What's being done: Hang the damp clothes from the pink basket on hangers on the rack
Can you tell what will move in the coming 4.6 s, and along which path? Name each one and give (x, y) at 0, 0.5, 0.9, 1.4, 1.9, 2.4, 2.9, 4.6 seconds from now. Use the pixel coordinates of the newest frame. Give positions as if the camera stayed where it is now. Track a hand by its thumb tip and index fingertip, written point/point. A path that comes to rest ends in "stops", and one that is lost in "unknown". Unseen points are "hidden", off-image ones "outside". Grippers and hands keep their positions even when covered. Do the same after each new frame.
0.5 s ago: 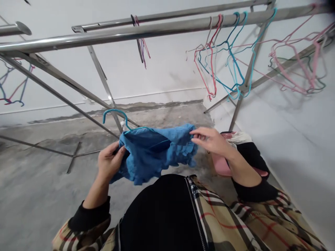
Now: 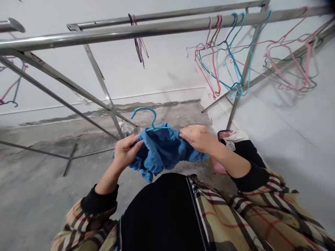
blue ruffled dress: (161, 150) (170, 148) (172, 149) (150, 147) (101, 140) (104, 137) (118, 127) (123, 120)
teal hanger: (156, 129) (173, 123) (158, 119) (107, 112) (64, 81) (75, 91) (79, 90) hidden
left hand: (143, 141)/(145, 139) (106, 127)/(109, 122) (169, 139)/(167, 130) (132, 124)/(135, 124) (82, 101)/(85, 103) (62, 87)/(66, 100) (62, 89)/(75, 92) (170, 143)/(172, 138)
right hand: (179, 135)/(181, 138) (190, 129)/(195, 136) (175, 132)/(170, 129) (172, 147)/(171, 134) (189, 155)/(189, 148) (187, 158)/(185, 153) (185, 162)/(182, 158) (194, 179)/(192, 174)

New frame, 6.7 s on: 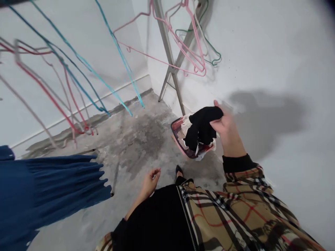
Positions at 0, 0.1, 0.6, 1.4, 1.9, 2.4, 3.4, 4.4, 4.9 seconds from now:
black top with white lace collar: (202, 125) (201, 125) (189, 136) outside (99, 245) outside outside outside (81, 249)
left hand: (161, 172)/(160, 169) (162, 171)/(161, 165) (166, 169)/(163, 158) (94, 226)/(100, 208) (119, 220)/(120, 199) (40, 246)/(56, 228) outside/(20, 239) (43, 245)/(59, 223) (81, 219)/(74, 202)
right hand: (216, 100)/(220, 105) (219, 96)/(223, 97) unknown

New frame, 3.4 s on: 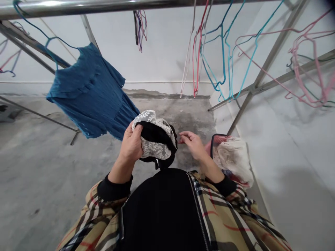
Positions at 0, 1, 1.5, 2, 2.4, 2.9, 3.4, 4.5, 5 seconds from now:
black top with white lace collar: (156, 139) (164, 143) (170, 146) (161, 152) (148, 164) (144, 158) (141, 152) (160, 150) (151, 144)
pale pink hanger: (187, 56) (187, 56) (187, 56) (187, 56) (185, 56) (171, 67) (179, 146) (173, 141) (175, 128)
left hand: (143, 123)/(144, 120) (158, 129)/(158, 127) (148, 139)/(150, 127) (150, 150)/(151, 146) (142, 157)/(145, 154) unknown
right hand: (181, 135)/(180, 134) (178, 141)/(179, 129) (177, 136)/(174, 136) (178, 123)/(176, 107) (172, 73)/(183, 64) (175, 86)/(172, 84) (191, 145)/(187, 145) (177, 132)/(176, 133) (180, 136)/(179, 136)

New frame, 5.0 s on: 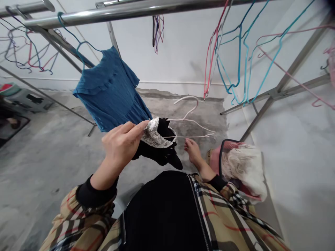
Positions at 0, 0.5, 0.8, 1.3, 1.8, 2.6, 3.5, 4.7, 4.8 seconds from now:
black top with white lace collar: (159, 142) (156, 144) (161, 144) (160, 141) (154, 144) (158, 139) (166, 148) (167, 154) (167, 155)
pale pink hanger: (183, 128) (173, 127) (165, 128) (162, 129) (158, 130) (154, 127) (163, 133) (165, 146) (164, 146)
left hand: (140, 127)/(145, 122) (132, 130)/(136, 125) (126, 133)/(130, 128) (121, 133)/(126, 128) (116, 136)/(125, 132) (125, 133)/(127, 131) (135, 132)/(132, 130) (151, 146)/(152, 147) (147, 143)/(151, 142)
right hand: (188, 137)/(186, 137) (182, 132)/(180, 132) (194, 132)/(196, 129) (199, 132)/(200, 128) (199, 133)/(198, 127) (188, 131)/(186, 121) (192, 134)/(187, 130) (194, 143)/(189, 140) (191, 147)/(187, 145)

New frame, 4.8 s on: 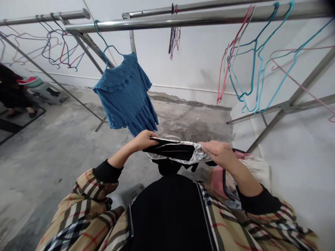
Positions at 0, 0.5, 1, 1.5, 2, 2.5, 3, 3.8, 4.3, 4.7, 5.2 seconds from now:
black top with white lace collar: (175, 155) (180, 153) (186, 150) (182, 147) (181, 147) (182, 148) (184, 151) (178, 147) (179, 155) (178, 153) (176, 151)
pale pink hanger: (174, 145) (179, 141) (181, 140) (186, 139) (185, 138) (182, 141) (186, 148) (187, 151) (185, 154) (180, 144) (177, 141)
left hand: (157, 141)/(160, 141) (156, 139)/(161, 133) (170, 140)/(171, 137) (176, 141)/(178, 139) (170, 140)/(171, 138) (168, 138)/(169, 135) (167, 144)/(173, 142) (168, 146)/(174, 146) (169, 149)/(174, 149) (164, 143)/(168, 141) (163, 140)/(167, 138)
right hand: (200, 149)/(195, 147) (200, 144)/(196, 142) (205, 144)/(199, 141) (198, 134)/(201, 129) (207, 142)/(201, 133) (211, 139)/(205, 132) (214, 140)/(207, 138) (208, 137)/(203, 132) (208, 147)/(202, 144) (208, 147)/(202, 139) (203, 146)/(200, 140)

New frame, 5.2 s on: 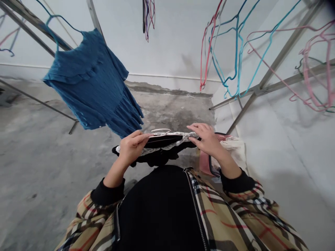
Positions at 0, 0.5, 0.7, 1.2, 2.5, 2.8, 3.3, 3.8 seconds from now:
black top with white lace collar: (162, 146) (158, 140) (156, 139) (151, 132) (158, 155) (158, 154) (153, 152) (166, 150)
pale pink hanger: (162, 136) (154, 130) (156, 128) (165, 123) (157, 145) (156, 144) (158, 146) (168, 137)
left hand: (147, 137)/(152, 134) (169, 141)/(166, 138) (174, 139)/(172, 139) (176, 140)/(173, 145) (174, 147)/(171, 146) (174, 146)/(173, 144) (171, 142)/(172, 142) (142, 142)/(139, 138)
right hand: (189, 137)/(186, 131) (181, 139)/(179, 138) (180, 141)/(178, 139) (181, 142)/(182, 139) (184, 147)/(180, 142) (181, 149)/(177, 140) (181, 145)/(172, 140) (192, 136)/(185, 131)

